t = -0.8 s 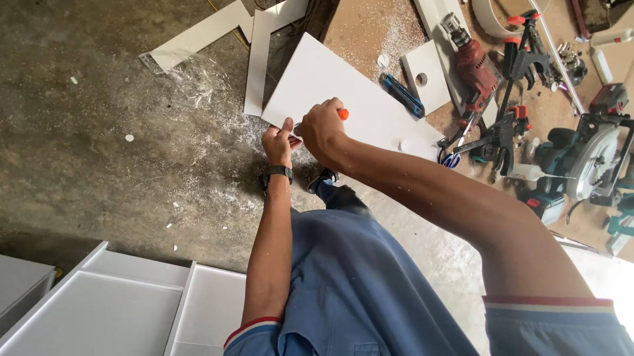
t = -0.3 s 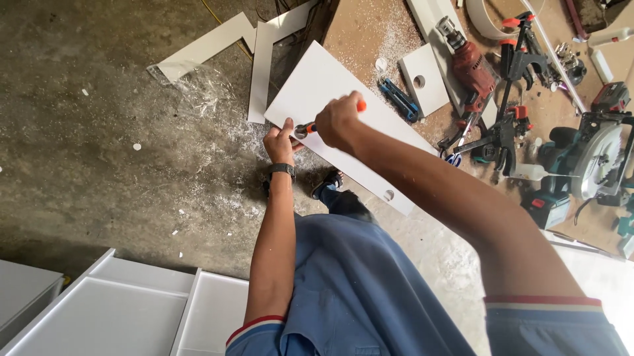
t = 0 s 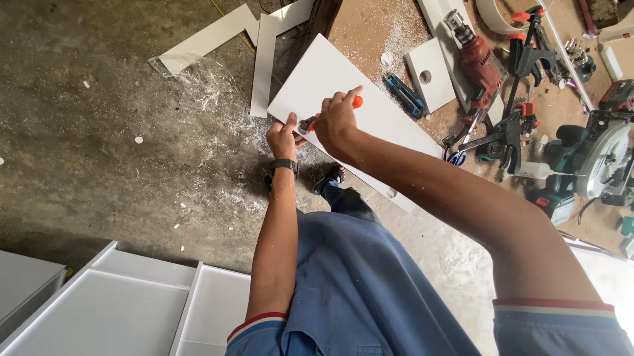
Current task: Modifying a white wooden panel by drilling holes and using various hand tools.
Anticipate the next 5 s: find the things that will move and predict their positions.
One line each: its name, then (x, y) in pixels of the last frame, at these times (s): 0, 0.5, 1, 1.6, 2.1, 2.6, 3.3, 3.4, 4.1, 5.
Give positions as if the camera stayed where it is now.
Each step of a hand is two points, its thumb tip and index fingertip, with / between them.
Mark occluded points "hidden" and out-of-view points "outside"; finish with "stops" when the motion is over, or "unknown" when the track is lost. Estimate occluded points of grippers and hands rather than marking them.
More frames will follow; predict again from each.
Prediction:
orange and blue pliers: (316, 121) (319, 124) (317, 132) (321, 132) (322, 125) (337, 146) (346, 200) (349, 199) (357, 200) (354, 198)
white wooden panel with two holes: (359, 121) (357, 119) (356, 120) (357, 117) (356, 118) (356, 121) (361, 131) (360, 133) (365, 140) (365, 137)
left hand: (292, 114)/(295, 124) (293, 114)/(296, 125) (293, 116)/(296, 126) (294, 117)/(297, 128) (292, 115)/(295, 124) (289, 120)/(281, 127) (294, 134)/(289, 130) (291, 136)/(286, 131) (297, 148)/(292, 141) (296, 138)/(292, 140)
right hand: (339, 145)/(332, 123) (341, 149)/(339, 132) (336, 158)/(336, 137) (341, 152)/(340, 132) (337, 146)/(335, 127) (369, 158)/(367, 159) (370, 217)/(365, 213) (374, 216)/(367, 212) (382, 212)/(373, 207) (378, 211)/(370, 203)

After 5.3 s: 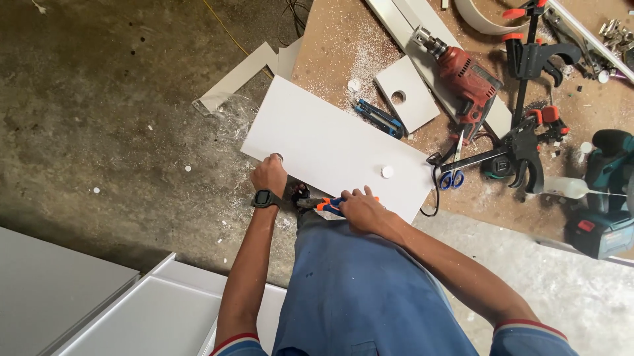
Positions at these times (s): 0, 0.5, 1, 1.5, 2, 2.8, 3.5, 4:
orange and blue pliers: (330, 205) (293, 175) (248, 145) (236, 148) (233, 144) (313, 130) (354, 136) (354, 136)
white wooden panel with two holes: (339, 151) (326, 150) (325, 138) (322, 135) (324, 136) (338, 142) (341, 152) (358, 145)
blue and black utility knife: (378, 117) (378, 117) (378, 117) (378, 117) (378, 117) (378, 117) (375, 114) (370, 159)
left hand: (277, 159)/(275, 161) (222, 163)/(215, 156) (256, 137)/(267, 139) (265, 135)/(272, 147) (266, 137)/(274, 147) (282, 148)/(267, 139) (286, 156)/(277, 150) (286, 158)/(272, 152)
right hand: (355, 226)/(346, 213) (323, 197)/(324, 186) (289, 180)/(298, 165) (283, 186)/(291, 165) (281, 182)/(290, 161) (324, 162)/(334, 148) (384, 120)/(381, 102) (375, 143)/(368, 141)

